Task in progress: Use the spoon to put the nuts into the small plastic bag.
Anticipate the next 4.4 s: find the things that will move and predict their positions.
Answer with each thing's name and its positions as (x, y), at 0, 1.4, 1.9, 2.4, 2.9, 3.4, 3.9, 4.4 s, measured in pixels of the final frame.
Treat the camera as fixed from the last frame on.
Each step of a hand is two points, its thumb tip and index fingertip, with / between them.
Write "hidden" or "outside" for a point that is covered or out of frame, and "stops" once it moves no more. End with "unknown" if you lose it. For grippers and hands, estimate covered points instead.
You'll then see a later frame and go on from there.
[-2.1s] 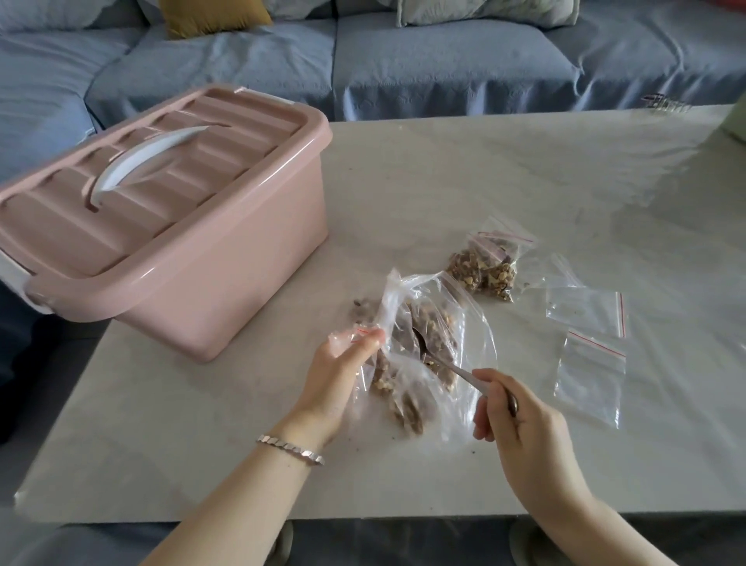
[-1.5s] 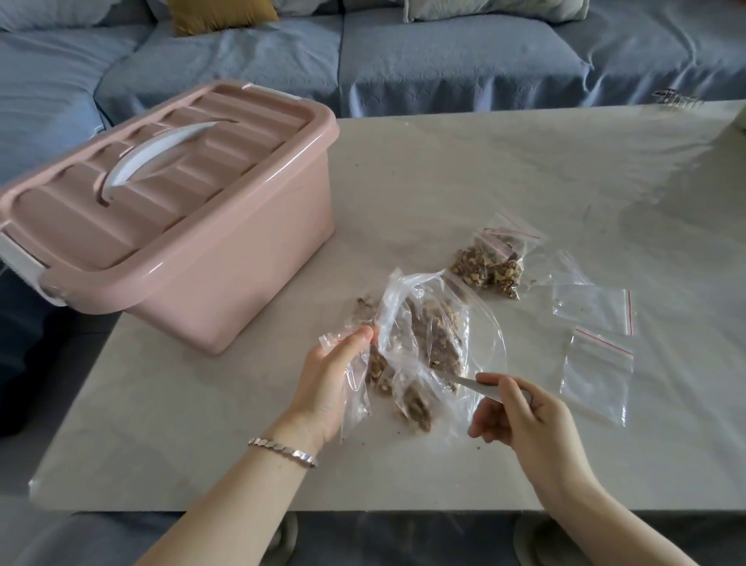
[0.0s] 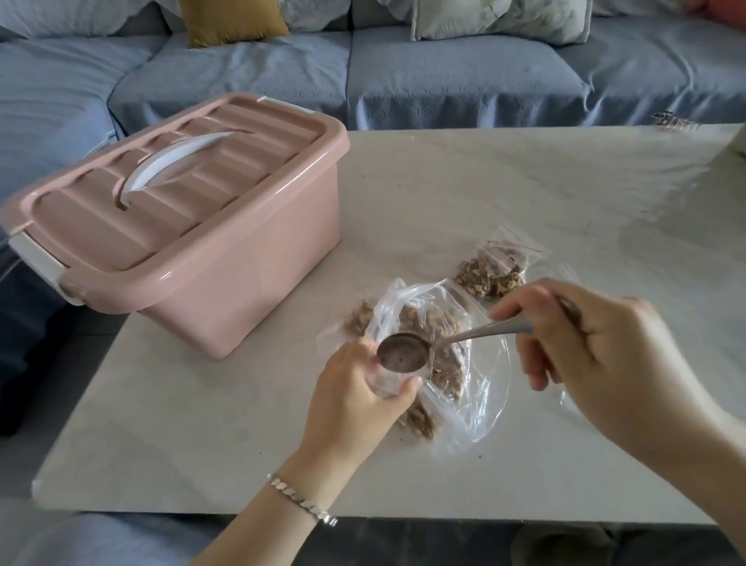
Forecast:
metal spoon: (478, 333) (501, 390) (478, 376) (479, 405) (475, 407) (472, 376) (511, 330) (467, 341)
small zip bag with red stripe: (394, 383) (378, 378) (360, 417) (368, 390) (365, 396) (326, 389) (409, 360) (405, 382)
large clear plastic bag of nuts: (441, 364) (432, 346) (421, 370) (420, 356) (415, 362) (407, 381) stops
left hand: (419, 377)/(387, 375) (391, 366)/(384, 363) (380, 405)/(366, 406) (384, 387)/(371, 388) (380, 389)/(365, 395) (352, 375)/(334, 374) (434, 363)/(412, 356) (440, 392)/(411, 371)
right hand: (536, 293)/(498, 328) (558, 366)/(531, 388) (523, 346)/(500, 371) (527, 386)/(501, 404) (523, 383)/(494, 407) (544, 352)/(513, 373) (603, 297)/(566, 323) (505, 271)/(484, 325)

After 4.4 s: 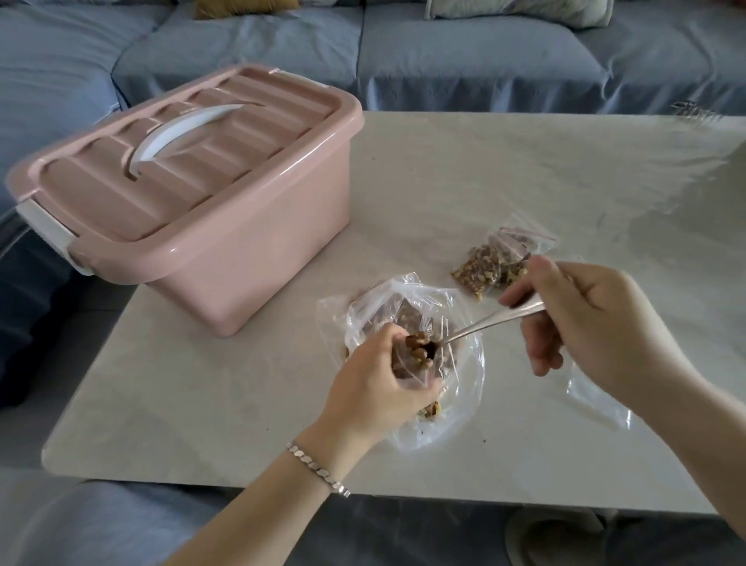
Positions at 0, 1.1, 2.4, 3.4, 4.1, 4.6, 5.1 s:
metal spoon: (484, 323) (502, 386) (498, 401) (446, 367) (445, 393) (490, 375) (517, 337)
small zip bag with red stripe: (414, 364) (355, 375) (360, 382) (334, 360) (345, 357) (338, 336) (393, 361)
large clear plastic bag of nuts: (422, 362) (422, 362) (422, 362) (422, 362) (412, 346) (412, 365) (412, 365)
left hand: (449, 375)/(421, 353) (371, 371)/(359, 371) (373, 375)/(370, 368) (354, 354)/(341, 360) (364, 356)/(356, 353) (371, 329)/(352, 310) (427, 369)/(399, 338)
right hand: (526, 253)/(502, 308) (563, 360)/(530, 392) (572, 362)/(548, 404) (493, 356)/(468, 383) (497, 385)/(466, 408) (575, 360)/(541, 387) (623, 294)/(586, 337)

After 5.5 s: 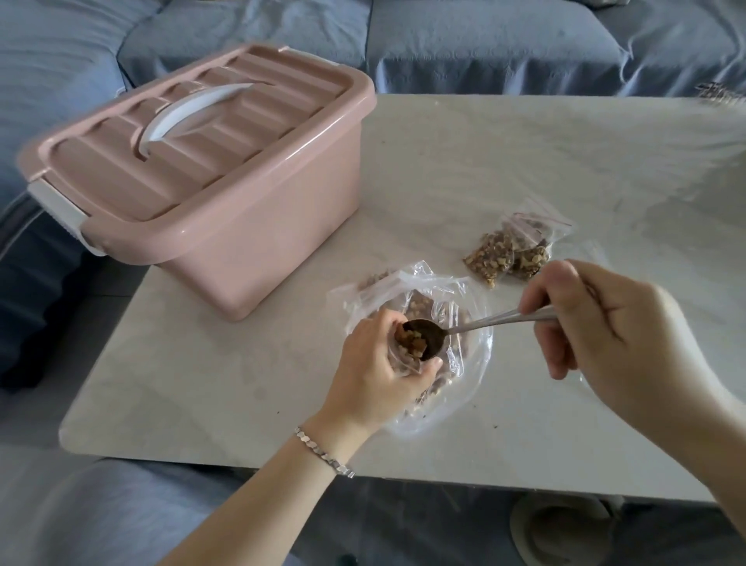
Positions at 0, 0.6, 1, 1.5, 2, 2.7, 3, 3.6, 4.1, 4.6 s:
metal spoon: (495, 320) (507, 311) (473, 347) (462, 375) (486, 364) (526, 310) (517, 318) (544, 309) (487, 351) (486, 344)
small zip bag with red stripe: (407, 356) (379, 352) (354, 359) (357, 344) (353, 342) (406, 349) (411, 356) (381, 349) (353, 343) (363, 339)
large clear plastic bag of nuts: (434, 348) (434, 348) (434, 348) (430, 332) (440, 347) stops
left hand: (446, 360)/(412, 335) (412, 340)/(388, 329) (376, 350)/(357, 348) (373, 343)/(366, 334) (368, 339)/(355, 328) (417, 348)/(407, 330) (441, 355)/(416, 339) (408, 341)/(383, 328) (379, 338)/(358, 332) (378, 335)/(365, 328)
right hand: (546, 260)/(524, 322) (618, 254)/(551, 312) (530, 339)/(500, 358) (522, 362)/(496, 390) (569, 353)/(541, 375) (640, 265)/(599, 310) (587, 249)/(555, 316) (646, 286)/(590, 333) (550, 347)/(519, 363) (541, 349)/(512, 346)

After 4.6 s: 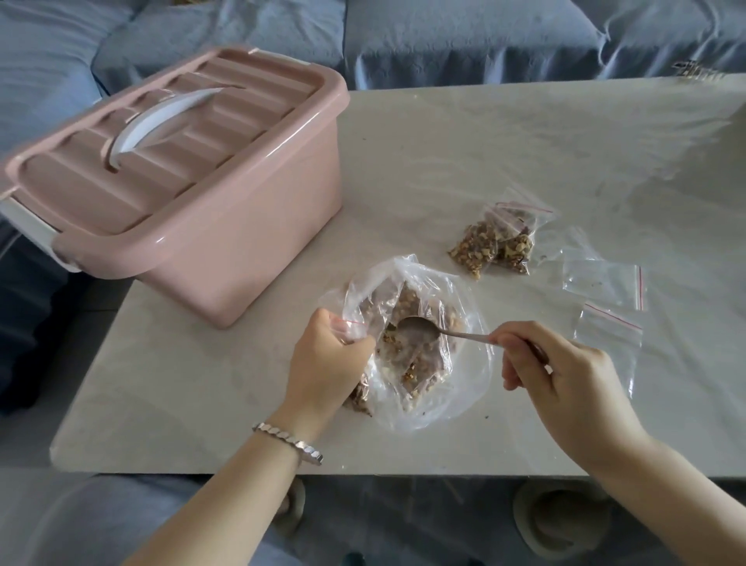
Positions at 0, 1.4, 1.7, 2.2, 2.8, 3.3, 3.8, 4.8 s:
metal spoon: (466, 336) (467, 307) (440, 311) (464, 347) (518, 322) (484, 314) (472, 317) (463, 352)
small zip bag with red stripe: (350, 338) (334, 315) (346, 319) (353, 343) (400, 325) (405, 343) (406, 349) (399, 335)
large clear plastic bag of nuts: (414, 343) (410, 323) (413, 319) (423, 328) (430, 327) stops
left hand: (364, 333)/(351, 327) (343, 307)/(318, 313) (364, 297)/(350, 298) (379, 318)/(355, 314) (409, 320)/(398, 314) (436, 344)/(403, 325) (432, 345)/(404, 331) (430, 331)/(401, 321)
right hand: (519, 338)/(493, 336) (502, 314)/(487, 321) (467, 325)/(459, 330) (522, 339)/(501, 359) (589, 307)/(565, 331) (534, 264)/(522, 319) (526, 274)/(512, 322) (495, 350)/(489, 326)

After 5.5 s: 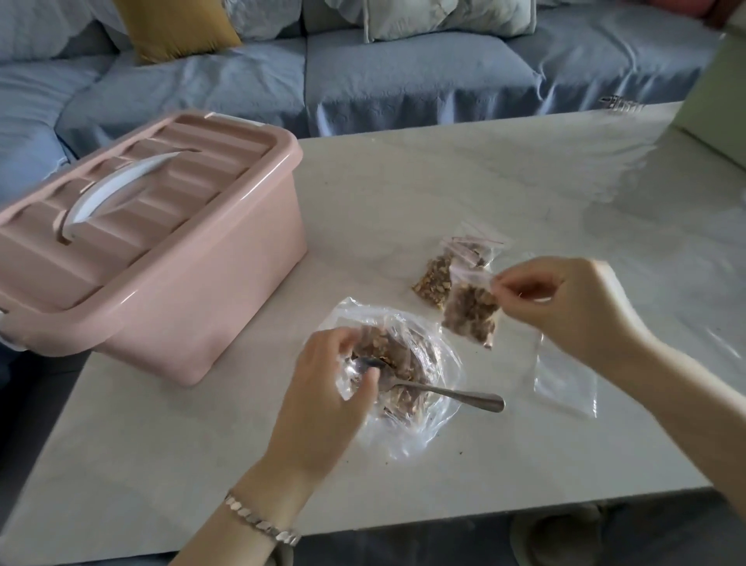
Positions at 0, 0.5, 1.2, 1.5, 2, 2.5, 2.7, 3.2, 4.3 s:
small zip bag with red stripe: (471, 306) (476, 287) stops
small zip bag with red stripe: (547, 309) (547, 309) (549, 299) (535, 310) (393, 397) (369, 430) (373, 431) (379, 441) (376, 436)
left hand: (376, 368)/(370, 342) (347, 374)/(339, 327) (339, 378)/(332, 334) (418, 350)/(394, 304) (383, 383)/(400, 389) (374, 386)/(389, 395) (368, 390)/(369, 382) (388, 390)/(403, 419) (395, 401)/(411, 418)
right hand: (493, 289)/(490, 289) (497, 263)/(490, 255) (567, 313)/(560, 309) (521, 304)/(512, 301) (411, 377)/(402, 360) (401, 404)/(380, 405) (393, 407)/(384, 400) (380, 423)/(399, 408) (389, 420)/(376, 408)

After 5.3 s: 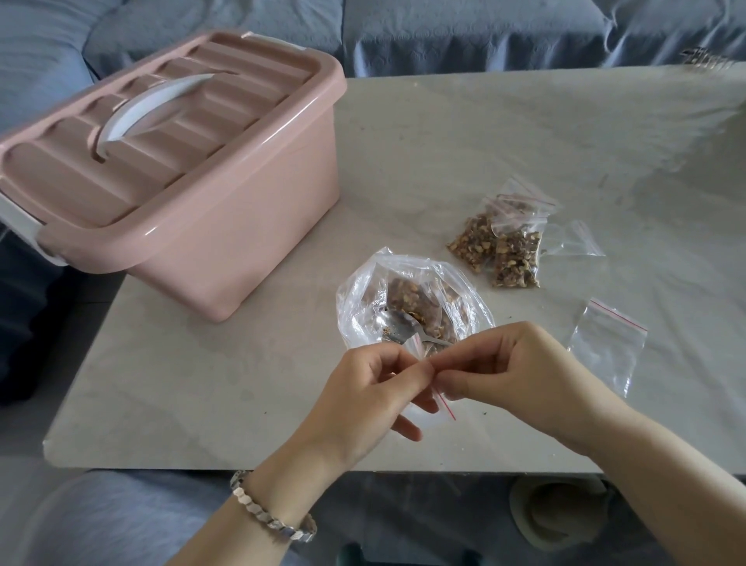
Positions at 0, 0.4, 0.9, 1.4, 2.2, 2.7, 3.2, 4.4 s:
metal spoon: (429, 338) (429, 338) (429, 338) (429, 338) (429, 338) (429, 338) (462, 334) (439, 300)
small zip bag with red stripe: (428, 383) (426, 383) (435, 383) (424, 374) (413, 387) (341, 373) (355, 338) (363, 331)
left hand: (431, 364)/(442, 387) (430, 364)/(443, 390) (430, 365)/(427, 400) (464, 406)/(434, 335) (437, 392)/(426, 361) (379, 365)/(348, 345) (383, 332)/(357, 322) (397, 330)/(377, 326)
right hand: (427, 382)/(412, 367) (419, 385)/(441, 372) (436, 410)/(451, 369) (448, 366)/(410, 367) (427, 379)/(367, 344) (495, 353)/(492, 328) (493, 337)/(491, 344) (444, 311)/(468, 315)

